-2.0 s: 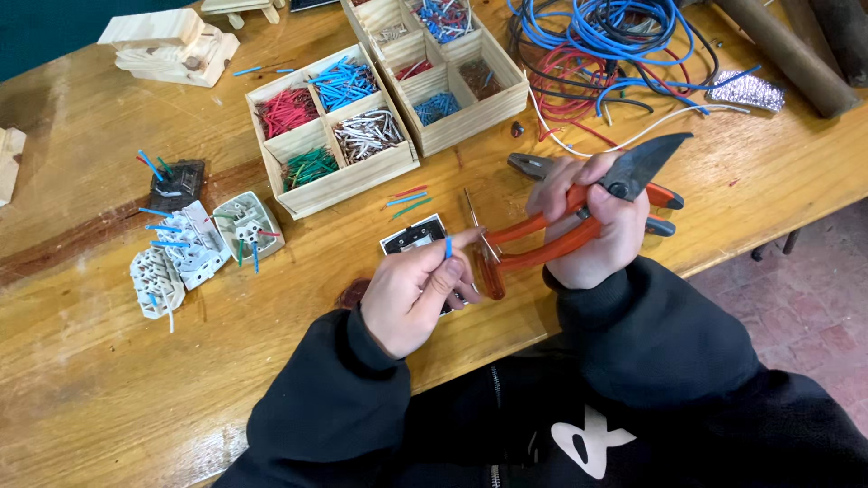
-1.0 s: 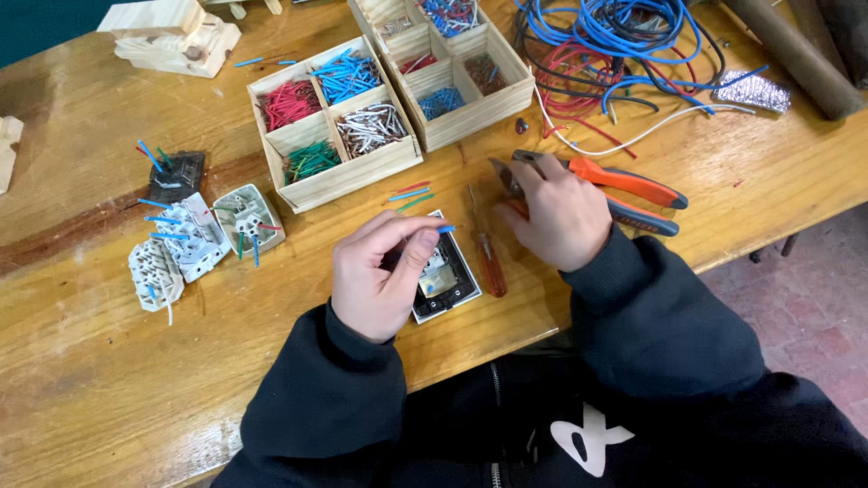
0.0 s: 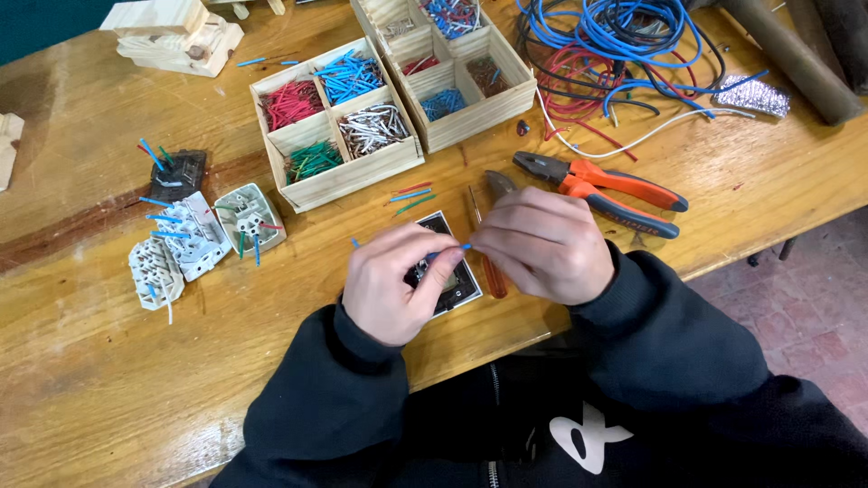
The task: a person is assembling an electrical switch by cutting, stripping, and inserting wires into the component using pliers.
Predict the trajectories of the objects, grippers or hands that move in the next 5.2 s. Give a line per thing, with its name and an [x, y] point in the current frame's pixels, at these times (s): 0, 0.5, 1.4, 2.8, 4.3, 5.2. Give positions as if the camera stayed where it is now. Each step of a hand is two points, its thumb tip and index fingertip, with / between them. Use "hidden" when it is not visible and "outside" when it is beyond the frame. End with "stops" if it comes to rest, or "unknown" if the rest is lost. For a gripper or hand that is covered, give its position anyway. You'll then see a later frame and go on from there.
short blue wire: [431, 255] [400, 247] [394, 244] [457, 238] [457, 233] [445, 236]
orange and grey combination pliers: [594, 187] [594, 187] [594, 187] [594, 187] [579, 180] [612, 184]
left hand: [458, 248]/[463, 251] [445, 226]/[446, 236] [453, 237]/[462, 238] [449, 238]/[449, 237] [447, 235]/[456, 237] [455, 236]/[456, 229]
right hand: [472, 234]/[475, 245] [470, 230]/[475, 237] [474, 231]/[476, 237] [473, 233]/[475, 242] [566, 196]/[575, 176] [573, 209]/[560, 192]

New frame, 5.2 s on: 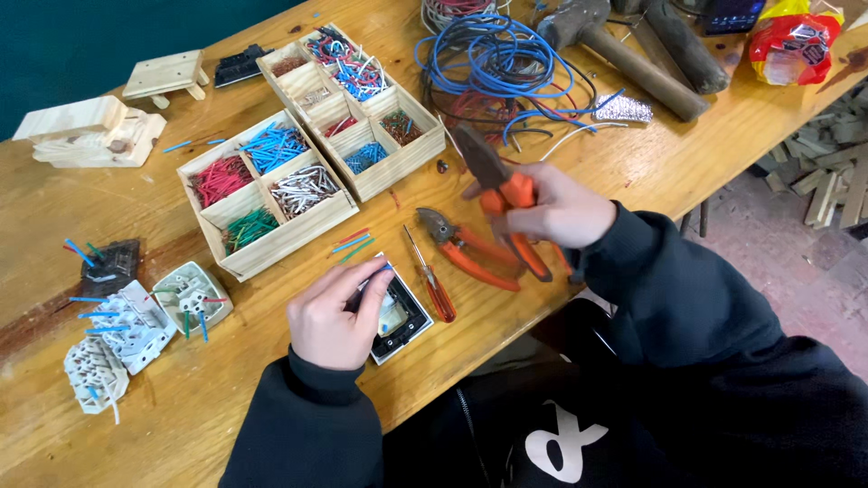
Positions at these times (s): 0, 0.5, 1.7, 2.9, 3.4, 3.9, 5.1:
short blue wire: [380, 271] [382, 268] [386, 273] [319, 297] [395, 271] stops
orange and grey combination pliers: [510, 198] [475, 216] [462, 225] [462, 229] [465, 227] [459, 227] [473, 245]
left hand: [389, 270]/[389, 262] [380, 268]/[386, 263] [380, 272]/[395, 290] [380, 277]/[386, 269] [393, 280]/[395, 272] [392, 279]/[395, 272] [388, 276]/[389, 275]
right hand: [487, 225]/[473, 213] [505, 200]/[446, 178] [469, 202]/[447, 209] [465, 208]/[459, 216] [465, 209]/[459, 211] [460, 208]/[451, 211] [504, 246]/[472, 236]

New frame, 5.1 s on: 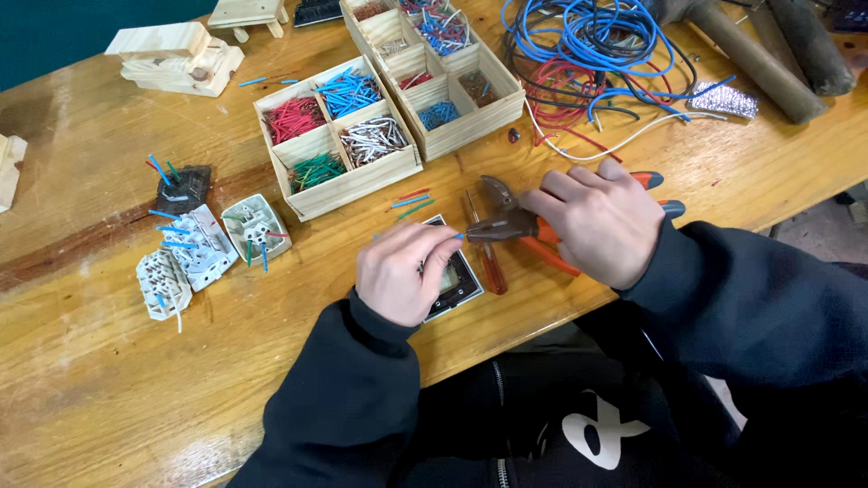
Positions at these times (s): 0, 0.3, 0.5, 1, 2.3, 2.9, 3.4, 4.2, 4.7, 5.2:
short blue wire: [457, 237] [378, 223] [369, 231] [456, 233] [360, 255] [366, 252] [358, 255] [348, 282] [446, 228] [360, 247]
orange and grey combination pliers: [549, 221] [549, 225] [548, 224] [555, 198] [555, 209] [555, 199] [551, 218] [541, 233] [541, 212] [544, 208]
left hand: [456, 238]/[456, 239] [457, 234]/[459, 236] [454, 232]/[456, 233] [453, 235]/[459, 232] [455, 243]/[455, 242] [459, 245]/[455, 245] [456, 236]/[452, 236] [447, 228]/[449, 231] [443, 228]/[446, 223] [448, 235]/[450, 235]
right hand: [574, 229]/[543, 213] [573, 236]/[545, 219] [570, 233]/[542, 213] [563, 180]/[525, 175] [553, 190]/[543, 196] [561, 177]/[533, 183] [557, 216]/[537, 206] [522, 247]/[523, 229] [551, 216]/[526, 199] [534, 193]/[527, 192]

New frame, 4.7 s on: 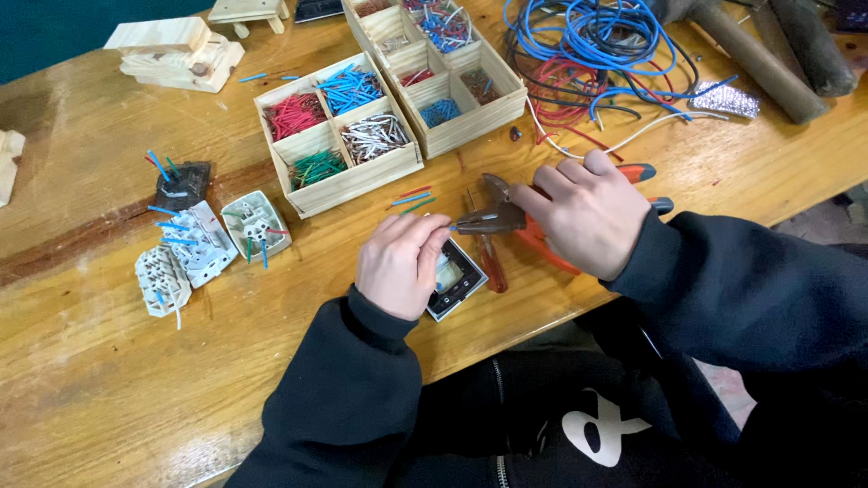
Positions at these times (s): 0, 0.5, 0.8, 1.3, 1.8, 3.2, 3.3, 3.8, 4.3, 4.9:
short blue wire: [448, 226] [361, 244] [372, 224] [350, 259] [369, 229] [463, 237] [463, 238] [374, 221] [409, 252] [417, 223]
orange and grey combination pliers: [542, 210] [547, 207] [549, 238] [545, 209] [540, 225] [587, 172] stops
left hand: [444, 226]/[448, 221] [450, 233]/[452, 233] [463, 244]/[464, 242] [446, 238]/[447, 231] [449, 222]/[445, 226] [461, 241]/[468, 244] [462, 239]/[469, 243] [440, 237]/[450, 235] [400, 221]/[403, 215] [390, 218]/[398, 214]
right hand: [553, 215]/[527, 197] [536, 191]/[529, 191] [531, 241]/[537, 231] [538, 198]/[534, 200] [517, 248]/[515, 225] [476, 240]/[469, 238] [477, 236]/[478, 236] [465, 227]/[467, 229] [418, 296]/[420, 257] [460, 223]/[461, 220]

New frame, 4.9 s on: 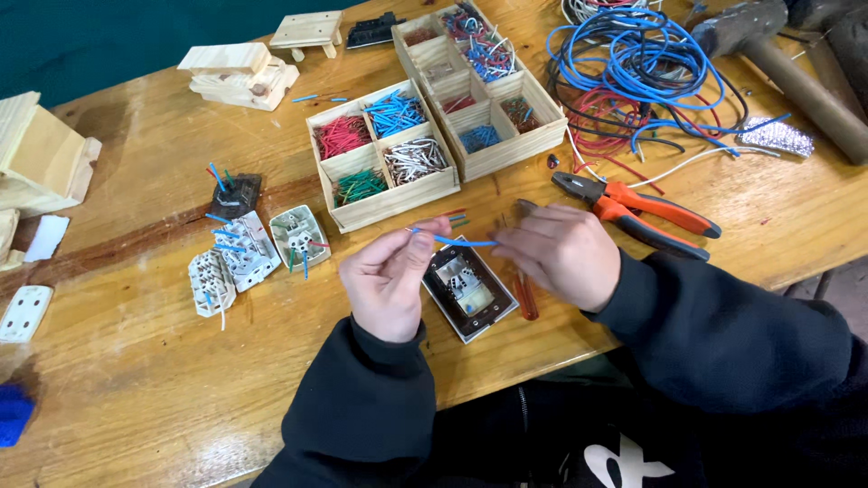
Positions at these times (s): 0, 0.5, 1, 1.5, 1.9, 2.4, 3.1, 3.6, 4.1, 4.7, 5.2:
short blue wire: [456, 243] [465, 265] [477, 303] [476, 316] [451, 278] [447, 272] [496, 267] [483, 268] [607, 165] [637, 173] [652, 174]
black and white electrical switch: [465, 287] [465, 287] [465, 287] [465, 287] [465, 287] [465, 287] [465, 287] [465, 287] [471, 286] [467, 285] [460, 260]
left hand: [431, 236]/[438, 233] [448, 241]/[451, 240] [499, 272]/[490, 263] [507, 278]/[500, 272] [494, 258]/[492, 267] [499, 267]/[508, 270] [497, 262]/[509, 260] [473, 261]/[493, 244] [476, 276]/[456, 247] [473, 328]/[450, 258] [458, 307]/[444, 242]
right hand: [497, 245]/[498, 242] [490, 287]/[499, 268] [501, 255]/[491, 249] [506, 260]/[501, 261] [502, 257]/[502, 259] [505, 264]/[507, 266] [520, 256]/[519, 257] [483, 281]/[476, 279] [619, 169]/[621, 164] [638, 181]/[647, 176] [489, 281]/[490, 268]

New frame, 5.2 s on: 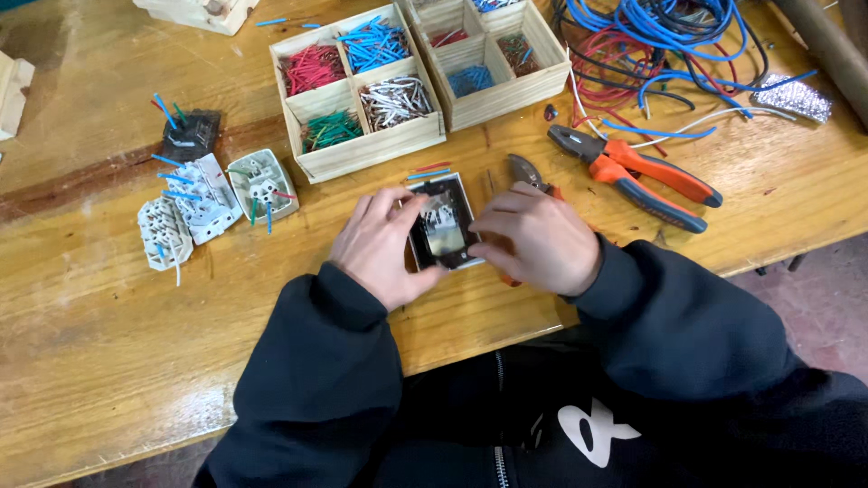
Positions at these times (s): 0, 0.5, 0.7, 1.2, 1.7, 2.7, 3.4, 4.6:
black and white electrical switch: [442, 224] [433, 227] [430, 228] [433, 230] [450, 241] [450, 186] [456, 156] [435, 165]
left hand: [440, 273]/[426, 202] [433, 274]/[426, 212] [432, 272]/[425, 217] [435, 272]/[428, 218] [444, 280]/[435, 222] [438, 234]/[439, 183] [407, 188]/[401, 154] [448, 231]/[392, 127]
right hand: [474, 247]/[475, 233] [449, 246]/[443, 252] [453, 252]/[444, 258] [459, 253]/[456, 254] [503, 170]/[490, 144] [463, 181]/[458, 123] [486, 150]/[478, 140] [476, 182]/[469, 119]

